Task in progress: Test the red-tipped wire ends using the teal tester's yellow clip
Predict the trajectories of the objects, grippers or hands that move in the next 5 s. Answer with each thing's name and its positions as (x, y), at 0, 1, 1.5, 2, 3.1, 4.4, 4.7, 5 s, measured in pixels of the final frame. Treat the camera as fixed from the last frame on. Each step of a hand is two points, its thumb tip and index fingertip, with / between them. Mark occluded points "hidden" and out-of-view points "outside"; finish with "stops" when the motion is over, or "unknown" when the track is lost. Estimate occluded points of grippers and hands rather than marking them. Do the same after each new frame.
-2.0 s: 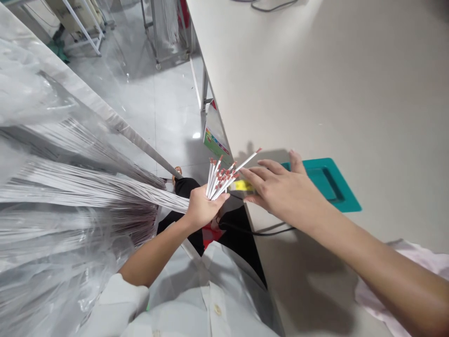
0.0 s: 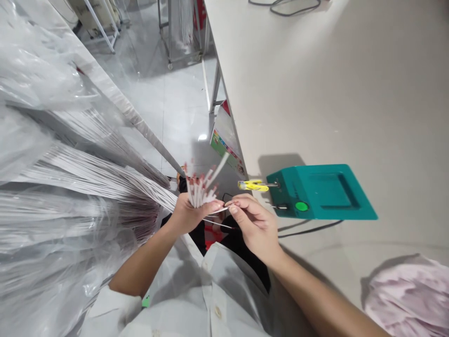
bundle of white red-tipped wires: (200, 195) (206, 194) (212, 203) (200, 200) (206, 202) (202, 205) (201, 206) (208, 209)
left hand: (221, 203)/(218, 203) (222, 201)/(214, 215) (224, 213)/(220, 215) (222, 209)/(224, 217) (222, 205)/(222, 207) (221, 212)/(219, 211) (222, 209)/(222, 215) (220, 210)/(218, 216)
right hand: (231, 207)/(228, 209) (233, 215)/(223, 215) (228, 212)/(225, 211) (225, 208)/(221, 210) (230, 202)/(229, 206) (224, 212)/(221, 210) (228, 207)/(220, 207) (227, 208)/(224, 208)

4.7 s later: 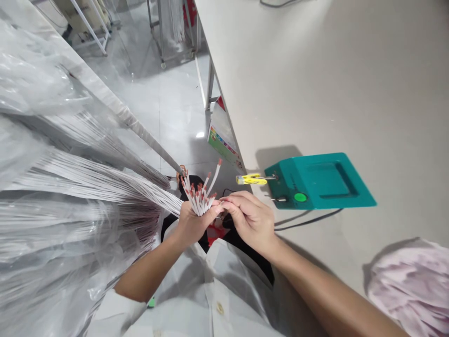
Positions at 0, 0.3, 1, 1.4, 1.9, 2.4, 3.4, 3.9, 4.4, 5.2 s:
bundle of white red-tipped wires: (200, 203) (207, 206) (208, 204) (210, 215) (213, 208) (217, 183) (225, 179) (215, 182) (206, 194) (216, 197)
left hand: (221, 205)/(222, 211) (219, 206)/(218, 212) (220, 205)/(220, 210) (217, 214)/(222, 210) (221, 211)/(218, 214) (231, 193)/(231, 180) (236, 187)/(236, 180) (228, 188)/(227, 186) (228, 202)/(225, 206) (232, 206)/(231, 202)
right hand: (227, 202)/(219, 204) (226, 204)/(224, 204) (229, 206)/(222, 204) (228, 208)/(230, 213) (231, 206)/(224, 207) (264, 180)/(258, 177) (260, 180)/(255, 168) (251, 187)/(252, 170) (229, 200)/(227, 195) (225, 201)/(225, 205)

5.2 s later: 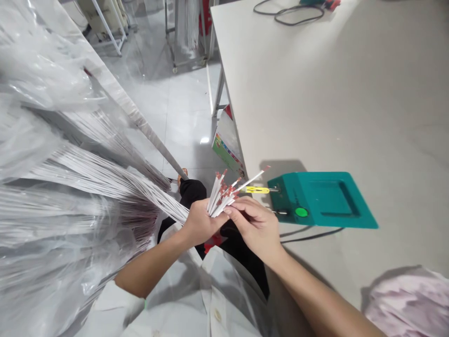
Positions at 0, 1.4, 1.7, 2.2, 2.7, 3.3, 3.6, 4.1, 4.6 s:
bundle of white red-tipped wires: (217, 203) (217, 204) (211, 199) (205, 197) (207, 205) (203, 203) (206, 209) (217, 211) (212, 210)
left hand: (233, 214)/(232, 209) (226, 214)/(218, 222) (227, 216)/(216, 224) (222, 206)/(219, 212) (229, 225)/(223, 228) (228, 211)/(228, 225) (225, 211)/(226, 218) (223, 214)/(219, 224) (223, 212)/(222, 212)
right hand: (227, 208)/(226, 212) (234, 212)/(232, 210) (234, 218)/(226, 219) (246, 204)/(237, 200) (230, 221)/(228, 222) (228, 209)/(224, 209) (234, 207)/(227, 207) (232, 212)/(228, 211) (233, 212)/(229, 207)

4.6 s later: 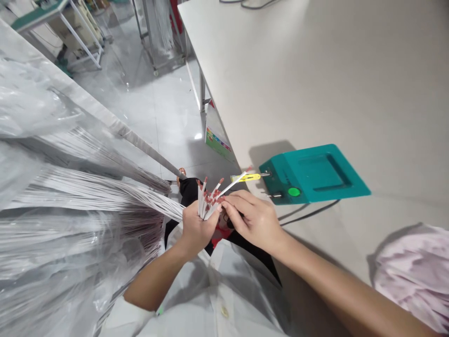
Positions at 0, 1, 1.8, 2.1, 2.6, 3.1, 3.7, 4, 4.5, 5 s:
bundle of white red-tipped wires: (207, 207) (199, 210) (207, 184) (213, 179) (221, 180) (218, 183) (203, 194) (204, 205) (210, 201) (179, 187)
left hand: (218, 207)/(218, 207) (213, 209)/(215, 207) (222, 191)/(222, 177) (232, 186)/(230, 173) (233, 187)/(232, 179) (229, 189)/(228, 184) (224, 202)/(218, 195) (224, 216)/(216, 215) (227, 213)/(224, 204) (199, 187)/(203, 189)
right hand: (227, 205)/(223, 201) (221, 211)/(226, 219) (257, 176)/(254, 179) (254, 176)/(254, 176) (257, 174)/(259, 177) (250, 182)/(249, 170) (223, 201)/(217, 197) (222, 205)/(222, 208) (220, 206)/(216, 209) (225, 204)/(222, 207)

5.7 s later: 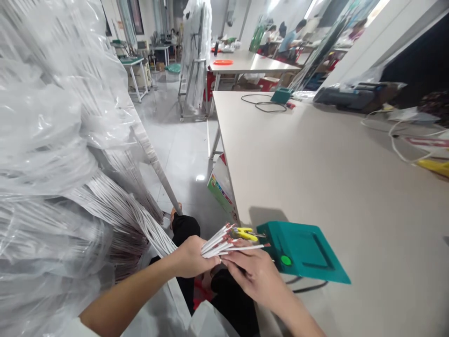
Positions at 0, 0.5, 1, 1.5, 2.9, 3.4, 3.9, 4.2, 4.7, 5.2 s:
bundle of white red-tipped wires: (214, 246) (208, 235) (207, 239) (202, 238) (200, 235) (205, 246) (206, 243) (207, 247) (206, 247) (216, 230)
left hand: (218, 260)/(213, 265) (219, 245)/(210, 259) (218, 250)/(214, 257) (222, 254)/(218, 264) (216, 247)/(215, 257) (219, 253)/(217, 264) (222, 249)/(221, 260) (222, 255)/(218, 268) (221, 257)/(219, 261) (233, 243)/(231, 230)
right hand: (228, 260)/(219, 259) (230, 255)/(219, 256) (236, 244)/(229, 241) (226, 253)/(224, 255) (223, 249)/(219, 241) (225, 253)/(222, 250) (231, 253)/(225, 245) (230, 255)/(221, 251) (226, 259)/(229, 269) (264, 238)/(249, 229)

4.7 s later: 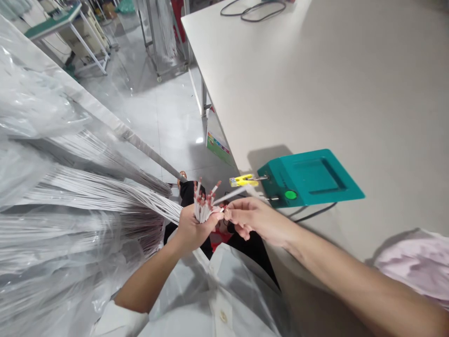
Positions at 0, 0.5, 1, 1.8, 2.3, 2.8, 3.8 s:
bundle of white red-tipped wires: (203, 209) (210, 189) (213, 181) (215, 185) (197, 193) (196, 199) (181, 197)
left hand: (219, 213)/(218, 217) (229, 196)/(226, 185) (233, 188)/(228, 177) (232, 191)/(229, 181) (220, 197)/(214, 189) (214, 205)/(208, 200) (201, 195)/(204, 194)
right hand: (223, 214)/(229, 222) (262, 182)/(246, 178) (257, 177)/(259, 186) (249, 187)/(243, 168) (224, 199)/(218, 194) (214, 202)/(213, 202) (220, 205)/(214, 206)

